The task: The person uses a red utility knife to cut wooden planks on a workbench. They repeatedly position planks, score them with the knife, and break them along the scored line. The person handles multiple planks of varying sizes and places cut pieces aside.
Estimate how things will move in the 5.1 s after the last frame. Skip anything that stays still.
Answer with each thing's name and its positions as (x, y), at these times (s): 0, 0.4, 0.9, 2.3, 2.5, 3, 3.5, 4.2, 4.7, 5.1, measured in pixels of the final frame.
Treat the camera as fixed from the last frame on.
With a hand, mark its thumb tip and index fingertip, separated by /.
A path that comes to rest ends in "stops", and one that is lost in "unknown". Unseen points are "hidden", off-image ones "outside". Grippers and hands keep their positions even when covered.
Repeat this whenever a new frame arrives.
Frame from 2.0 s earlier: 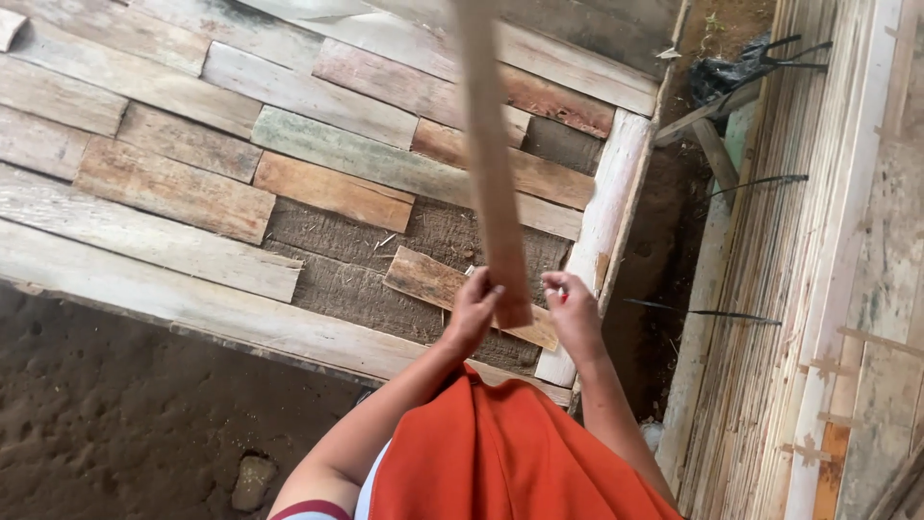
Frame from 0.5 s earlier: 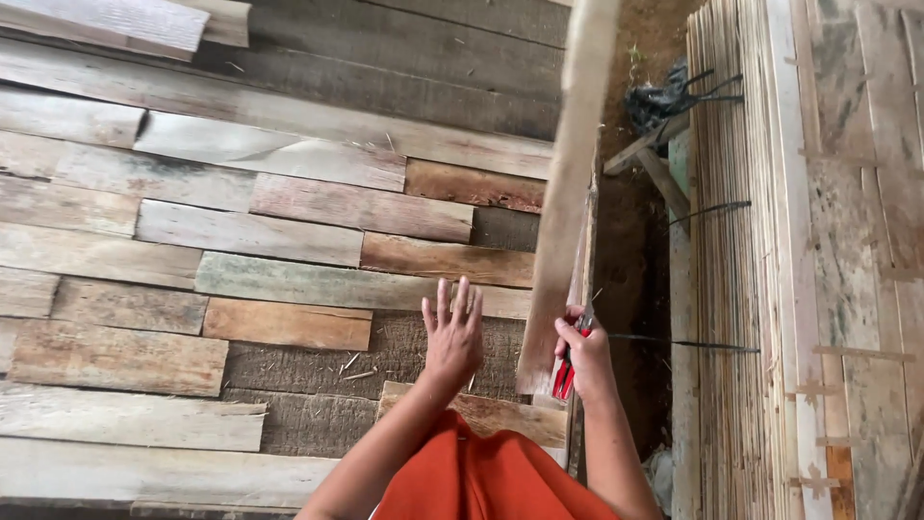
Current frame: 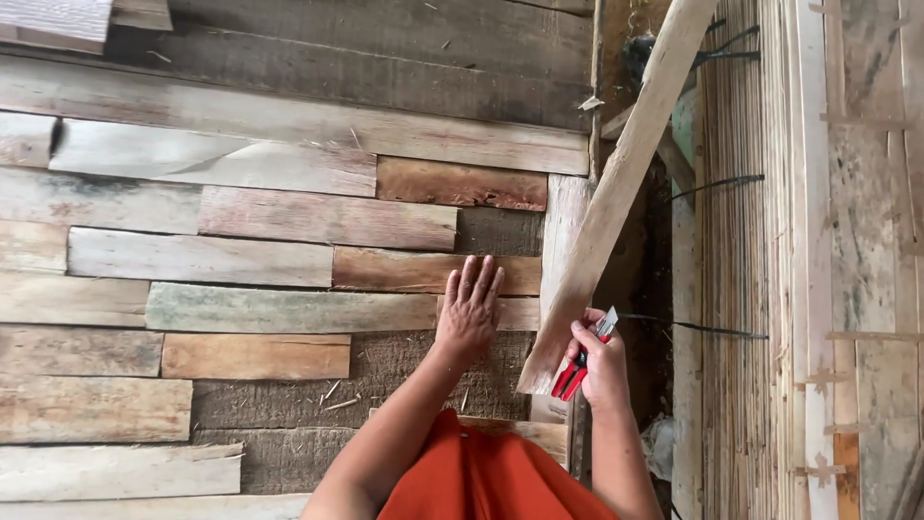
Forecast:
red utility knife: (580, 363) (588, 362) (606, 405) (553, 462) (551, 463) (544, 453) (513, 429) (457, 439) (654, 496) (708, 482)
long narrow pale wood strip: (624, 173) (636, 156) (664, 162) (491, 280) (480, 288) (497, 286) (559, 285) (511, 315) (743, 390) (751, 385)
short orange-brown wood plank: (476, 432) (476, 432) (465, 438) (448, 405) (445, 415) stops
left hand: (501, 310)/(501, 272) (506, 350)/(515, 323) (479, 427)/(488, 411) (449, 435)/(441, 420) (448, 435)/(439, 436) (487, 440)/(487, 409) (413, 413)/(434, 377) (357, 425)/(377, 391) (589, 519)/(612, 515) (637, 451)/(641, 459)
right hand: (575, 323)/(579, 314) (582, 326)/(588, 315) (597, 360)/(599, 354) (522, 424)/(523, 403) (518, 427)/(518, 409) (514, 415)/(517, 402) (502, 374)/(513, 381) (452, 384)/(456, 398) (658, 442)/(660, 450) (702, 432)/(703, 438)

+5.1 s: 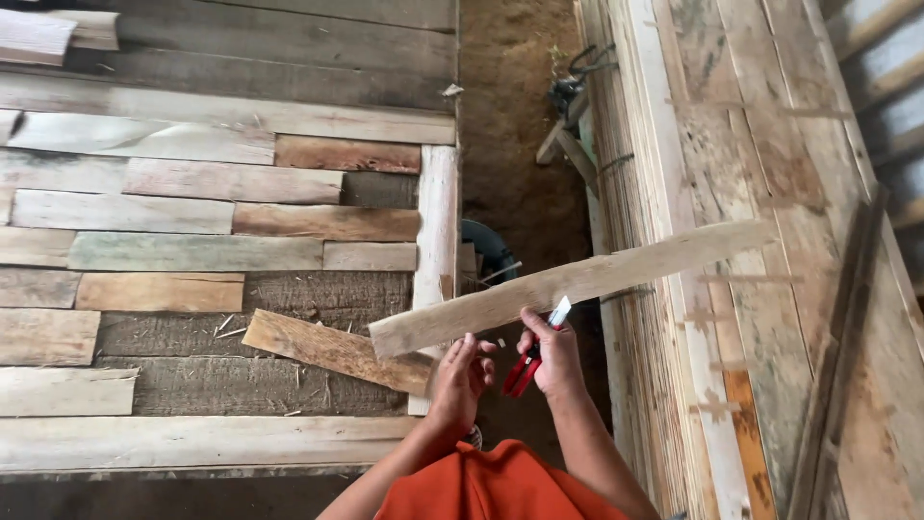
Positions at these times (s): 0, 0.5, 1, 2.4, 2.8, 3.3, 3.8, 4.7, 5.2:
red utility knife: (531, 355) (542, 263) (590, 175) (455, 60) (472, 95) (511, 174) (553, 265) (228, 436) (127, 382)
long narrow pale wood strip: (577, 282) (519, 234) (514, 182) (397, 23) stops
left hand: (470, 335)/(479, 346) (428, 283)/(448, 285) (469, 208)/(483, 209) (425, 43)/(425, 41) (454, 81)/(459, 73) (485, 169)/(484, 165) (537, 263)/(546, 281) (256, 480)/(257, 454) (124, 469)/(144, 445)
right hand: (522, 311)/(525, 317) (547, 221)/(549, 230) (584, 140)/(586, 148) (432, 64)/(425, 60) (450, 78)/(446, 82) (492, 154)/(491, 151) (531, 230)/(527, 231) (253, 410)/(256, 395) (176, 374)/(198, 354)

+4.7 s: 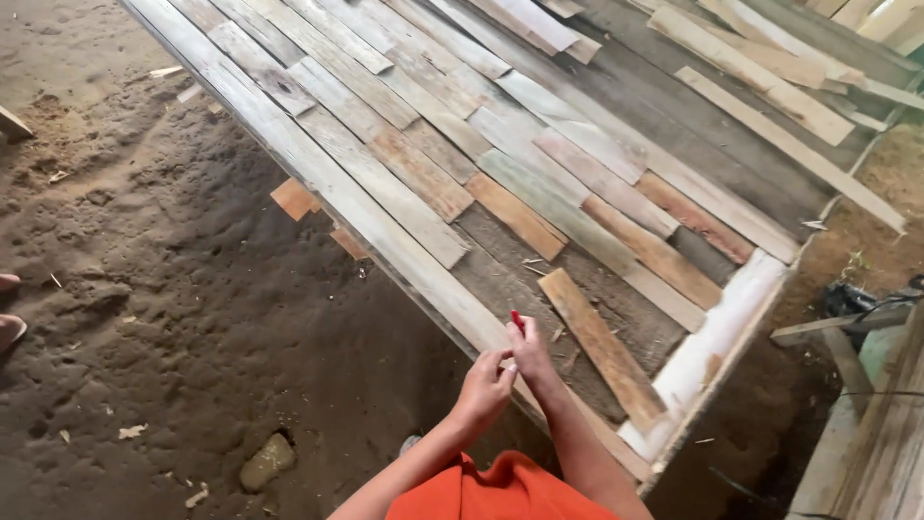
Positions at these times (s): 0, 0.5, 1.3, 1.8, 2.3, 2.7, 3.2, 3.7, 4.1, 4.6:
red utility knife: (518, 324) (482, 253) (483, 244) stops
left hand: (513, 368)/(517, 352) (439, 292)/(450, 289) (388, 134)/(412, 120) (318, 27)/(319, 33) outside outside outside outside outside outside
right hand: (512, 323)/(514, 316) (477, 263)/(495, 261) (409, 121)/(407, 127) (333, 41)/(336, 49) outside outside outside outside outside outside

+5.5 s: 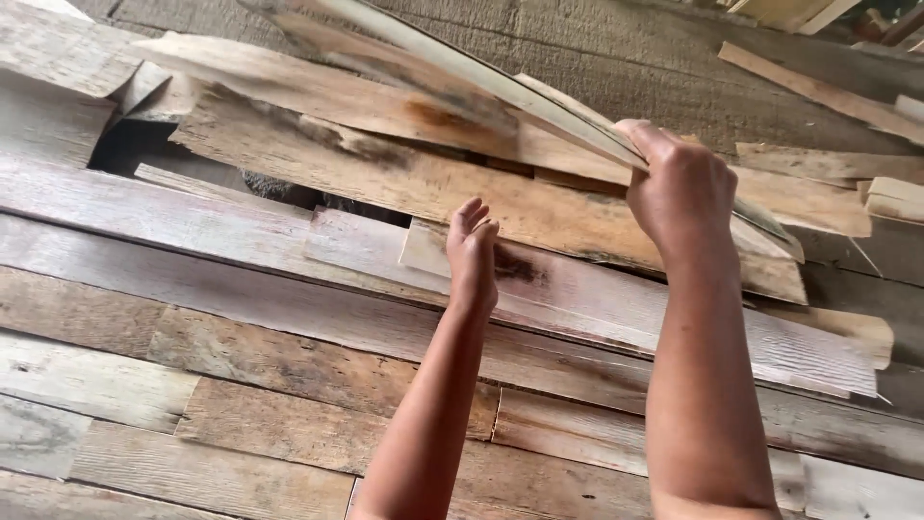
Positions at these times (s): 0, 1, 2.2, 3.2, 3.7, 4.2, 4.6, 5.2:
bundle of wood veneer pieces: (534, 108) outside outside outside outside outside outside outside
wide pale weathered wood plank: (534, 104) outside outside outside outside outside outside outside
left hand: (494, 223)/(476, 199) outside outside outside outside outside outside outside
right hand: (653, 175)/(624, 136) outside outside outside outside outside outside outside

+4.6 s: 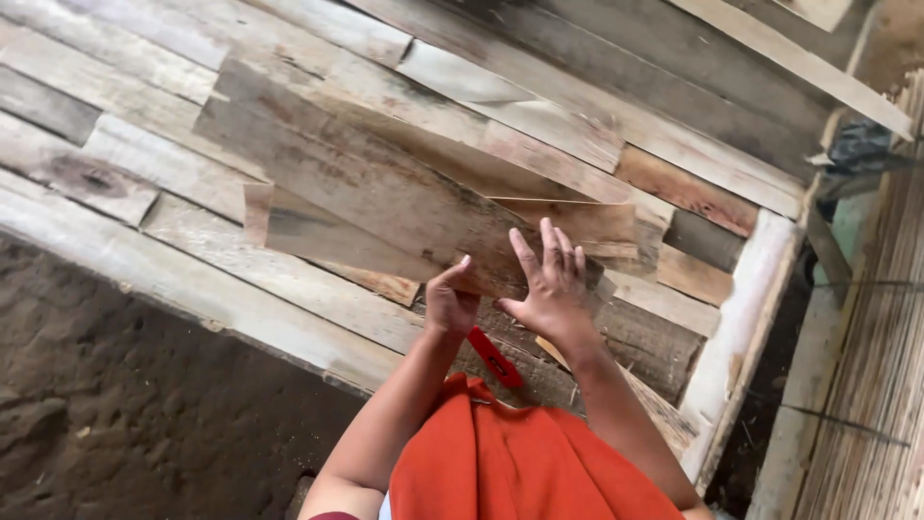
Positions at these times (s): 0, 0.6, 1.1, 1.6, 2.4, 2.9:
bundle of wood veneer pieces: (404, 195) (378, 212) (380, 198) (405, 173) stops
wide pale weathered wood plank: (390, 188) (363, 231) (332, 232) (288, 218) (340, 218) (384, 229)
left hand: (467, 258)/(476, 255) (415, 253)/(431, 253) (418, 247)/(436, 249) (351, 227)/(363, 218) (379, 234)/(386, 233) (430, 257)/(438, 274)
right hand: (503, 307)/(513, 231) (468, 265)/(448, 243) (464, 274)/(432, 243) (443, 258)/(465, 252) (513, 253)/(530, 244) (545, 264)/(563, 264)

